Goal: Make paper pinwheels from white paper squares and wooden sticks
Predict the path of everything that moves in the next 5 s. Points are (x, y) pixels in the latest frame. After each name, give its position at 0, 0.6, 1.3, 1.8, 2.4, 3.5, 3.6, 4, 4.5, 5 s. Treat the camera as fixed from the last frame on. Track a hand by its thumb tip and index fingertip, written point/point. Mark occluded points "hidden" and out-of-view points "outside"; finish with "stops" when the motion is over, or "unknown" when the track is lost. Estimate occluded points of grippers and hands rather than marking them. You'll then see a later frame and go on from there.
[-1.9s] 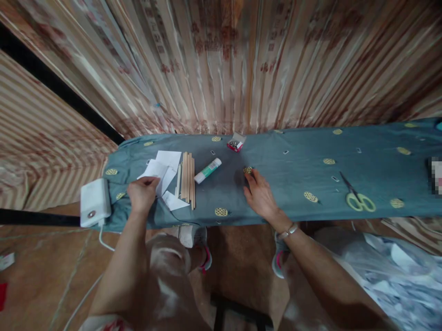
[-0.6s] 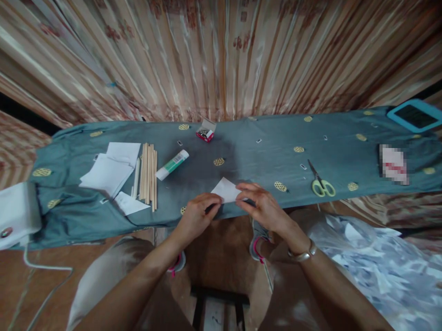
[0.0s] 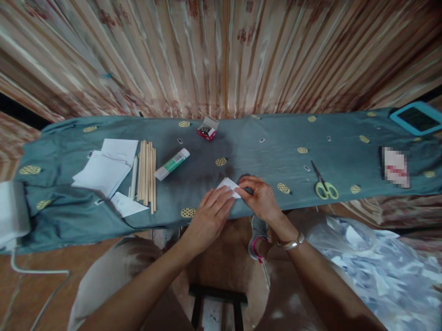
white paper square: (228, 188) (226, 188) (228, 188) (228, 193) (228, 195) (240, 187) (239, 187) (237, 190) (234, 195) (231, 199)
left hand: (226, 211)/(235, 198) (229, 219)/(233, 198) (230, 220)/(231, 199) (209, 223)/(213, 203) (208, 217)/(210, 203) (233, 192)/(240, 186) (233, 191)/(239, 187) (227, 192)/(230, 191) (222, 203)/(231, 198) (225, 213)/(228, 209)
right hand: (236, 187)/(236, 191) (235, 188)/(237, 189) (233, 189)/(235, 183) (252, 194)/(249, 185) (236, 195)/(238, 196) (241, 192)/(240, 197) (239, 193)/(238, 197) (249, 196)/(237, 193) (249, 202)/(239, 199) (244, 210)/(237, 205)

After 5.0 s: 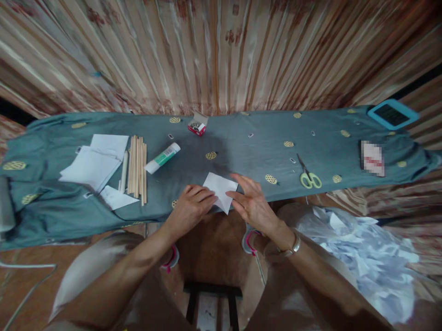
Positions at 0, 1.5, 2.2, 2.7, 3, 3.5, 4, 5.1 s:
white paper square: (220, 190) (213, 185) (213, 184) (214, 184) (215, 187) (213, 188) (210, 177) (205, 158)
left hand: (214, 203)/(217, 199) (217, 214)/(221, 193) (217, 214)/(221, 193) (215, 213)/(220, 194) (205, 215)/(210, 196) (192, 215)/(197, 200) (200, 181)/(203, 175) (200, 159)/(199, 163)
right hand: (233, 200)/(226, 195) (222, 184)/(222, 186) (221, 183)/(221, 186) (222, 186)/(224, 175) (235, 186)/(232, 178) (229, 188)/(227, 182) (224, 184)/(221, 183) (304, 179)/(305, 177)

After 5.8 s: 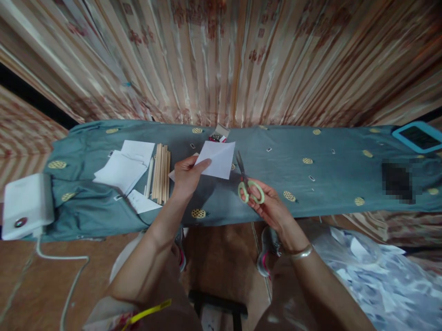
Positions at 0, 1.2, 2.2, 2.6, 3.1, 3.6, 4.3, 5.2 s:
white paper square: (216, 159) (223, 163) (224, 164) (223, 164) (227, 167) (228, 167) (228, 168) (242, 189)
scissors with light green handles: (246, 182) (241, 200) (241, 201) (241, 201) (242, 200) (242, 200) (241, 200) (272, 180)
left hand: (211, 161)/(208, 163) (219, 166)/(218, 165) (220, 168)/(218, 167) (220, 167)/(219, 166) (223, 170)/(222, 169) (224, 171)/(223, 169) (224, 170)/(223, 170) (237, 188)/(233, 190)
right hand: (250, 188)/(244, 182) (244, 207)/(231, 200) (240, 212)/(232, 203) (238, 212)/(232, 204) (239, 212)/(233, 203) (238, 211)/(233, 203) (238, 211)/(233, 203) (260, 192)/(265, 175)

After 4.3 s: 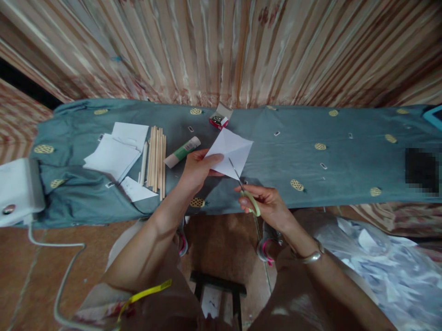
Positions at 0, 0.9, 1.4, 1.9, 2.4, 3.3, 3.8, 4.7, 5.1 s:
white paper square: (229, 153) (245, 177) (255, 162) (246, 159) (225, 142) (231, 147) (231, 148) (231, 148) (235, 151)
scissors with light green handles: (243, 188) (279, 166) (279, 160) (272, 161) (249, 194) (247, 192) (247, 192) stops
left hand: (224, 155)/(224, 155) (238, 176)/(234, 178) (254, 167)/(254, 164) (250, 166)/(245, 164) (228, 148)/(223, 148) (235, 154)/(229, 154) (234, 154)/(229, 155) (235, 159)/(231, 156) (237, 161)/(233, 159)
right hand: (239, 201)/(234, 192) (265, 180)/(271, 161) (262, 169)/(270, 160) (257, 168)/(260, 163) (244, 203)/(237, 198) (241, 202)/(235, 197) (241, 202)/(236, 196) stops

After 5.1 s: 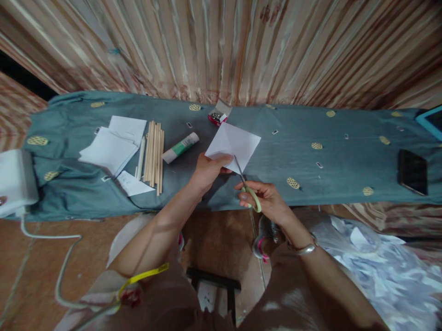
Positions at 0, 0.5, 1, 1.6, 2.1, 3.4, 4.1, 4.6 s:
white paper square: (233, 147) (234, 148) (234, 148) (234, 148) (234, 146) (264, 161) (252, 157) (217, 134)
scissors with light green handles: (245, 185) (245, 184) (245, 184) (245, 184) (244, 185) (304, 146) (287, 150) (246, 183)
left hand: (235, 157)/(231, 155) (236, 159)/(232, 156) (236, 159)/(232, 156) (235, 158)/(232, 156) (236, 156)/(230, 155) (250, 168)/(249, 171) (250, 156)/(249, 155) (211, 135)/(217, 132)
right hand: (238, 197)/(235, 191) (238, 197)/(236, 191) (238, 196)/(236, 192) (237, 194)/(236, 191) (235, 196)/(235, 191) (279, 153)/(285, 148) (267, 152)/(273, 150) (239, 193)/(238, 191)

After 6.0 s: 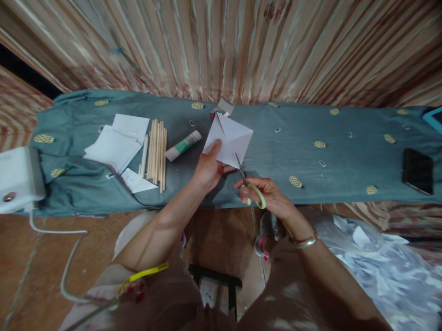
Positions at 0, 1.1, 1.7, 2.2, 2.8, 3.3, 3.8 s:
left hand: (221, 141)/(229, 139) (220, 134)/(224, 135) (227, 130)/(228, 133) (238, 147)/(233, 145) (239, 150)/(234, 149) (240, 152)/(236, 148) (241, 153)/(237, 148)

